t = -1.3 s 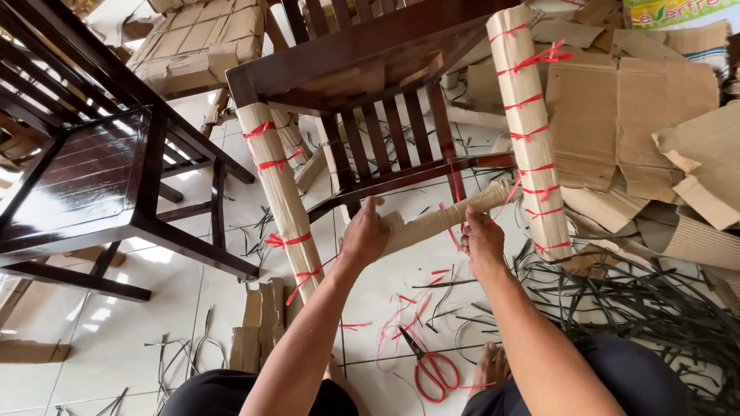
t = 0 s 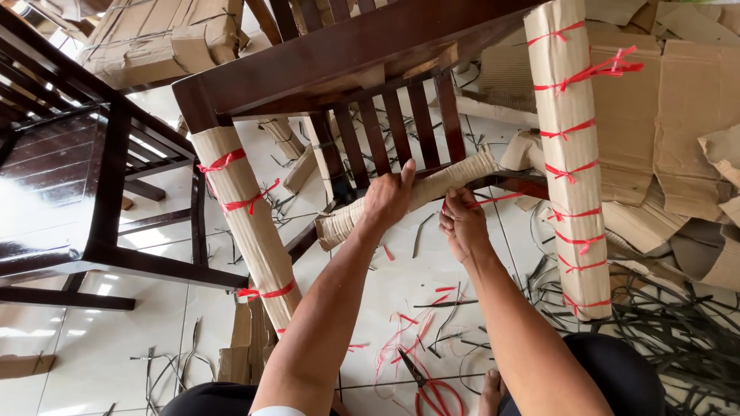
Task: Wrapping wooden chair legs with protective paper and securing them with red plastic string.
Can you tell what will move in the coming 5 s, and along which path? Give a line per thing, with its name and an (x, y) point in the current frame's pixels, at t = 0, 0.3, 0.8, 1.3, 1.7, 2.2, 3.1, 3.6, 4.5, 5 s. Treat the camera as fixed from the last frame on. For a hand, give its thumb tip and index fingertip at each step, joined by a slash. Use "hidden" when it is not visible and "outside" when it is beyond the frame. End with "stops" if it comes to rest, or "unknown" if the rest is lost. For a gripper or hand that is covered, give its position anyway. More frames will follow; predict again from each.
red plastic string piece: (490, 200) (493, 203) (496, 208) (490, 216) (483, 220) (474, 232) (466, 199) (465, 164) (477, 172) (473, 173)
left hand: (414, 162)/(407, 200) (427, 162)/(420, 187) (424, 179)/(418, 172) (459, 204)/(462, 171) (454, 195)/(454, 182) (452, 196)/(455, 182) (463, 171)/(456, 186) (467, 168)/(459, 178) (471, 179)/(482, 172) (477, 193)/(477, 193)
right hand: (446, 187)/(451, 199) (448, 195)/(449, 203) (455, 203)/(453, 210) (451, 218)/(448, 226) (480, 231)/(471, 248) (467, 243)/(465, 252) (468, 198)/(459, 197) (467, 197)/(464, 202) (493, 175)/(484, 172) (477, 166)/(471, 165)

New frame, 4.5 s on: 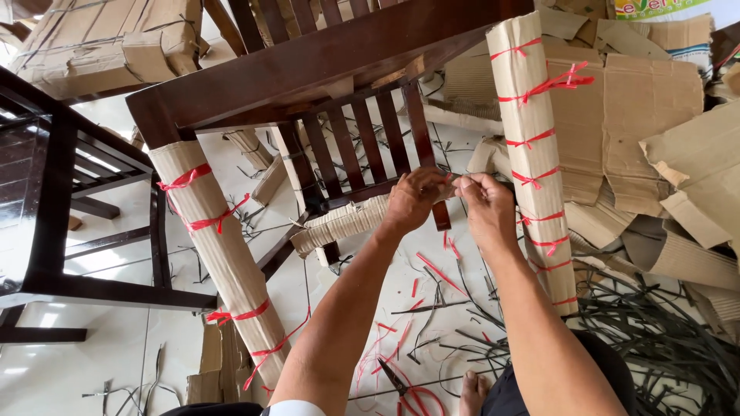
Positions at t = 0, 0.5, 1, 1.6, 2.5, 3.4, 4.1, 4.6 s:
red plastic string piece: (449, 179) (445, 179) (437, 176) (435, 177) (432, 196) (442, 192) (432, 186) (435, 187)
left hand: (443, 186)/(453, 178) (449, 199)/(449, 199) (442, 184)/(444, 192) (445, 187)/(447, 181) (434, 182)/(432, 167) (427, 184)/(427, 179) (421, 173)/(413, 185) (418, 170)/(408, 170)
right hand: (464, 182)/(455, 179) (448, 173)/(442, 172) (452, 184)/(452, 174) (452, 195)/(451, 195) (447, 182)/(441, 178) (458, 213)/(457, 210) (443, 200)/(453, 200) (427, 188)/(432, 198)

